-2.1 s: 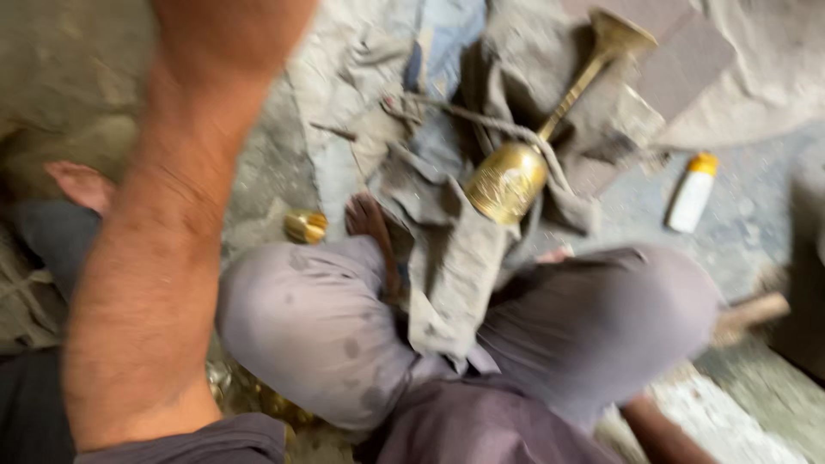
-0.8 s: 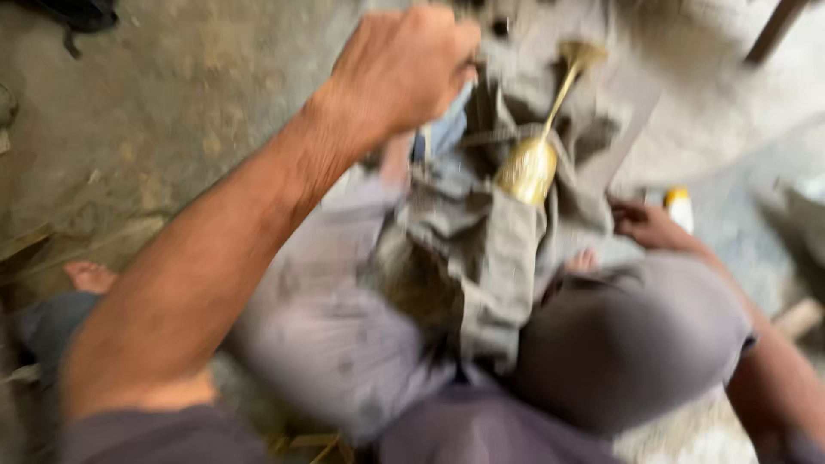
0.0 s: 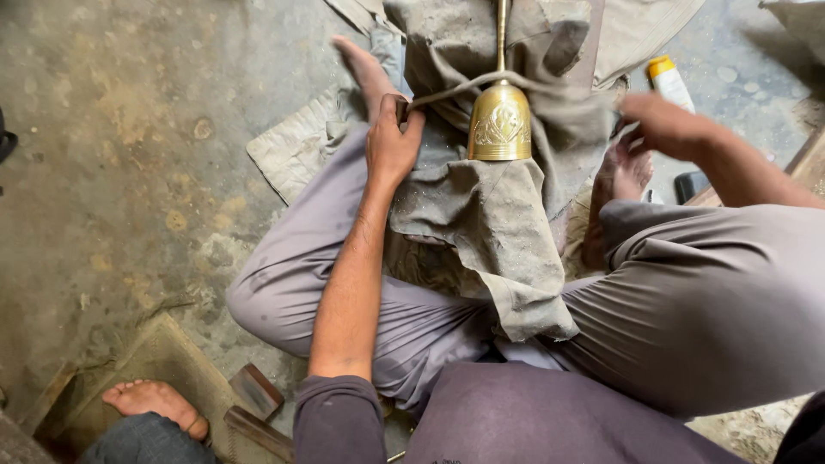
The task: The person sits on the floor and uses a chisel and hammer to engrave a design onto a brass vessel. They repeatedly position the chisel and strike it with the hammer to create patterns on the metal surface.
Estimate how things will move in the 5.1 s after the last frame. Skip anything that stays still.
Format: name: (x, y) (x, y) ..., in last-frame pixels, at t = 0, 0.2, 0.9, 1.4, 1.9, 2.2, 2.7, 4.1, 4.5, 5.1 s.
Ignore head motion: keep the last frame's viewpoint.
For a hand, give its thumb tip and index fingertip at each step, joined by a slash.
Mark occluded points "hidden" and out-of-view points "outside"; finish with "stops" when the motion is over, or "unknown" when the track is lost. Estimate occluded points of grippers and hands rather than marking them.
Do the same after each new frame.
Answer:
small metal chisel: (401, 111) hidden hidden hidden hidden hidden (377, 377) (262, 172) hidden hidden
whitish rope loop: (496, 77) (506, 70) (485, 123) (485, 123) (485, 123) (485, 123) (485, 123) (421, 124) (417, 117) (447, 167)
left hand: (420, 114)/(408, 111) (417, 104)/(425, 94) (383, 133)/(362, 112) (396, 163)/(385, 138) (431, 111)/(423, 88) (455, 103)/(450, 90) (471, 149)/(465, 128) (264, 171)/(260, 157) (262, 152)/(253, 148) (340, 256)/(329, 237)
right hand: (608, 116)/(596, 120) (595, 57)/(568, 75) (553, 59)/(541, 75) (566, 157)/(553, 149) (562, 192)/(550, 180) (570, 210)/(554, 196) (622, 176)/(592, 151) (788, 94)/(808, 53) unknown

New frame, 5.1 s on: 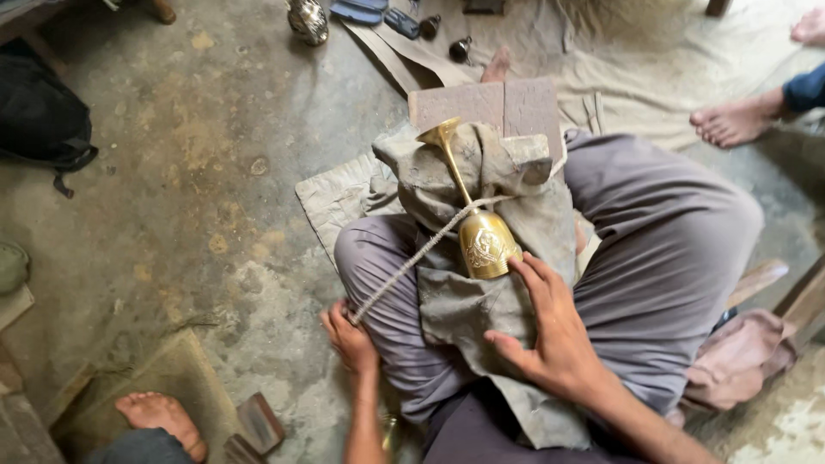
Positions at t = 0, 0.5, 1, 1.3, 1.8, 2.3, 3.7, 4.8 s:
brass goblet: (478, 222) (458, 220) (472, 196) (476, 194) (456, 221) (459, 195) (471, 176) (471, 176)
small metal chisel: hidden hidden hidden hidden hidden hidden (378, 178) (354, 173)
thick wooden mallet stick: (804, 296) (804, 296) (804, 296) (804, 296) (804, 296) (804, 296) (804, 296) (759, 276)
whitish rope loop: (432, 242) (422, 170) stops
wooden work stand with flat base: (496, 126) (496, 126) (496, 126) (496, 126) (501, 123) (513, 104) (505, 106) (505, 106)
ragged grey-beige cloth: (483, 286) (483, 286) (483, 286) (483, 286) (459, 277) (455, 257) (456, 266) (456, 266)
left hand: (335, 307)/(326, 288) (317, 283)/(309, 279) (312, 235)/(307, 238) (336, 193)/(339, 193) (392, 153)/(405, 152) (399, 145)/(399, 140) (396, 184)/(386, 183) (368, 173)/(365, 164)
right hand: (488, 337)/(512, 256) (455, 282)/(505, 227) (451, 249)/(504, 202) (520, 189)/(542, 184) (537, 173)/(539, 178) (540, 167)/(533, 183) (608, 290)/(632, 274) (714, 294)/(767, 308)

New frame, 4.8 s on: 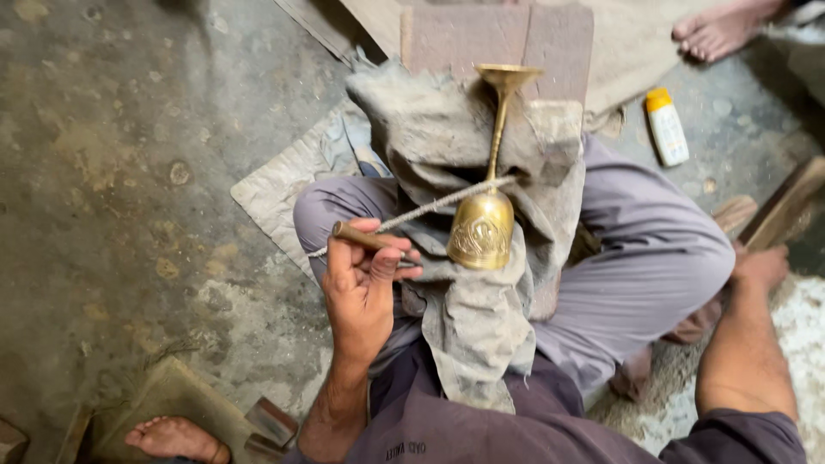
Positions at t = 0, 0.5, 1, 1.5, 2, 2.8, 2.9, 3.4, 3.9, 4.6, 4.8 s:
small metal chisel: (374, 242) (392, 224) (502, 188) (532, 188) (525, 179) (516, 173) (509, 180) (512, 180) (505, 175) (502, 174) (499, 171)
thick wooden mallet stick: (784, 210) (785, 227) (795, 335) (803, 142) (769, 113) (743, 87) (653, 120) (741, 112) (652, 109) (629, 116) (616, 118)
left hand: (393, 245)/(380, 220) (415, 232)/(393, 203) (507, 217)/(507, 164) (511, 217)/(528, 174) (518, 209)/(523, 167) (515, 203)/(516, 159) (514, 204)/(515, 161) (507, 201)/(518, 161) (514, 198)/(512, 163) (506, 198)/(506, 163) (509, 202)/(503, 163)
right hand: (733, 227)/(784, 234) (738, 245)/(781, 251) (718, 265)/(746, 258) (724, 225)/(749, 176) (708, 208)/(709, 153) (693, 182)/(689, 111) (693, 184)/(675, 120) (690, 194)/(686, 151) (690, 173)/(678, 109) (679, 159)/(667, 111) (718, 167)/(682, 116)

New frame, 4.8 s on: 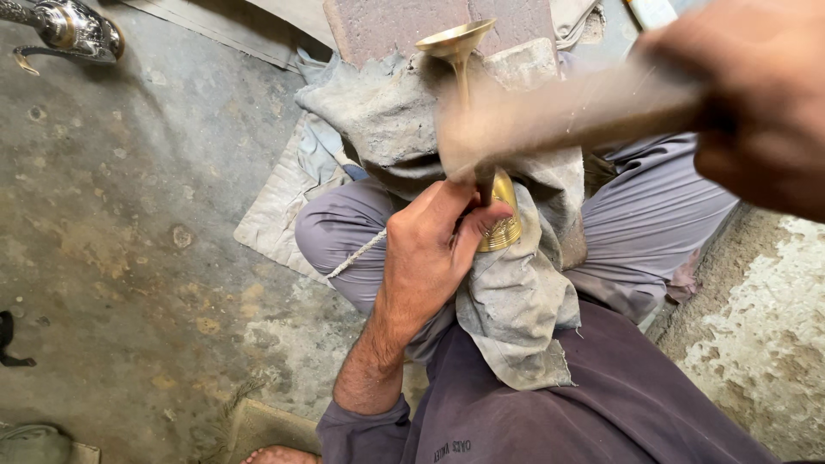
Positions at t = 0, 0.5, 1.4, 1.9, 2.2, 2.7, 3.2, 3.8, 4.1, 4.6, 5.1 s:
small metal chisel: (485, 183) (488, 198) (474, 205) (473, 173) (477, 179) (481, 181) (471, 183) (466, 180) (467, 183) (415, 207) (435, 226)
thick wooden mallet stick: (593, 110) (616, 113) (716, 70) (692, 49) (636, 20) outside (586, 88) (573, 67) (599, 76) (605, 133) (574, 154)
left hand: (506, 211)/(486, 173) (511, 218)/(486, 199) (510, 224)/(474, 198) (505, 199)/(473, 175) (510, 204)/(478, 184) (509, 201)/(484, 178) (508, 203)/(478, 188) (507, 203)/(480, 178) (506, 200)/(482, 176) (463, 202)/(448, 188) (461, 236)/(450, 212)
right hand: (724, 93)/(665, 53) (722, 111)/(680, 47) (757, 86)/(687, 4) (711, 67)/outside (719, 90)/(678, 11) (693, 91)/outside (725, 60)/(664, 1) (744, 55)/outside (758, 34)/outside (743, 131)/(677, 63) (584, 235)/(548, 167)

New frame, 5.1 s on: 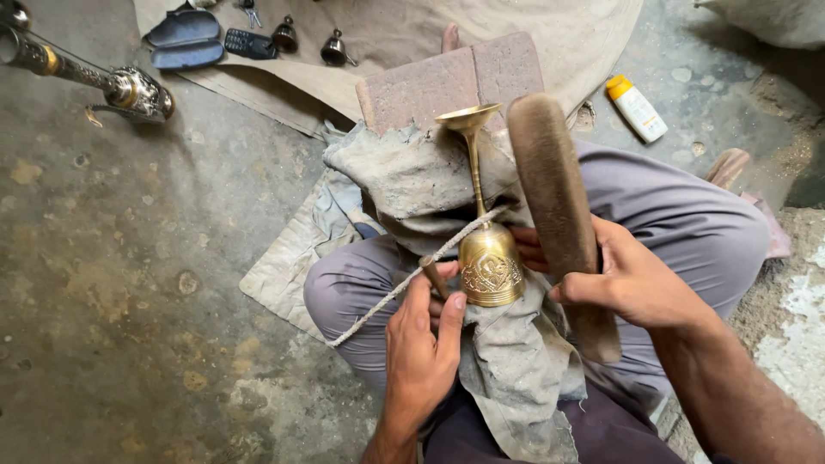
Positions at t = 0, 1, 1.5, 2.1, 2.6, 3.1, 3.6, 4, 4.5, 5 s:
brass goblet: (487, 238) (497, 228) (508, 228) (455, 238) (401, 249) (405, 237) (473, 228) (526, 229) (477, 269) (467, 257)
small metal chisel: (437, 280) (442, 268) (460, 269) (422, 278) (402, 274) (384, 270) (443, 259) (469, 270) (438, 296) (442, 285)
thick wooden mallet stick: (563, 226) (592, 356) stops
metal divider compass: hidden hidden hidden hidden (700, 243) (720, 244) (709, 248) (777, 285) (752, 263) (592, 241)
thin flat wooden stick: (726, 169) (726, 169) (726, 169) (749, 234) (812, 217) (812, 217) (812, 217) hidden hidden hidden
small light grey rag: hidden hidden hidden (696, 254) (681, 230) (717, 228) (717, 228) hidden hidden hidden
left hand: (460, 290)/(451, 268) (468, 286)/(457, 263) (486, 288)/(473, 263) (444, 290)/(428, 266) (410, 271)/(389, 254) (407, 265)/(385, 244) (466, 282)/(445, 246) (513, 298)/(485, 250) (501, 315)/(458, 258) (507, 311)/(450, 265)
right hand: (572, 296)/(539, 234) (735, 288)/(731, 280) (698, 272)/(724, 255) (693, 283)/(728, 265) (724, 246)/(721, 237) (736, 284)/(734, 272) (699, 261)/(717, 251) (712, 239)/(712, 234) (753, 227)/(737, 227) (593, 237)/(581, 229)

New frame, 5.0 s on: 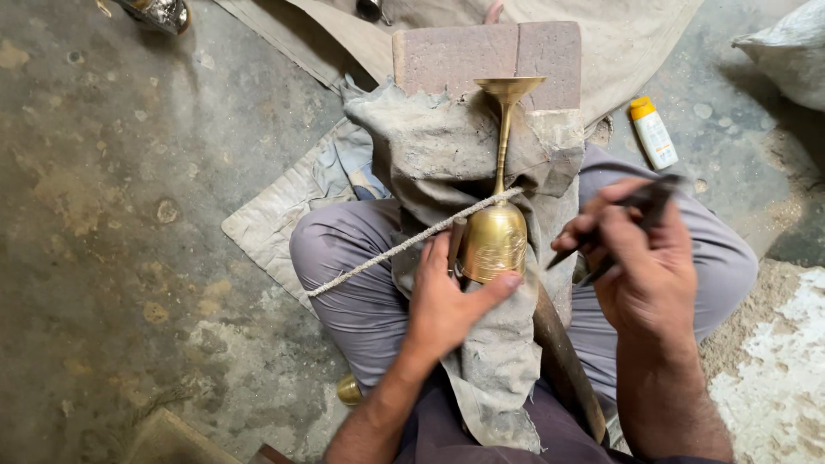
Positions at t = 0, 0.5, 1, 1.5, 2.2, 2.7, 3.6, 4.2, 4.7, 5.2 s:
brass goblet: (498, 214) (496, 213) (504, 213) (500, 213) (502, 212) (506, 213) (509, 210) stops
small metal chisel: (455, 247) (455, 247) (468, 239) (457, 248) (464, 242) (468, 246) (473, 246) (471, 248) (475, 247) (467, 243)
metal divider compass: (619, 226) (563, 217) (643, 223) (621, 224) (608, 262) (562, 258) (656, 338) (584, 271) (573, 270) (535, 258)
left hand: (515, 282)/(466, 232) (514, 283)/(450, 232) (523, 278)/(466, 232) (504, 269)/(467, 220) (538, 276)/(465, 219) (530, 284)/(457, 222) (534, 278)/(467, 222) (546, 289)/(465, 222) (542, 279)/(468, 222) (516, 270)/(473, 216)
right hand: (622, 220)/(611, 211) (525, 243)/(540, 221) (653, 217)/(634, 214) (613, 220)/(604, 218) (677, 259)/(635, 302) (516, 251)/(518, 273) (678, 327)/(683, 291) (736, 283)/(665, 272) (732, 310)/(669, 282) (617, 288)/(586, 256)

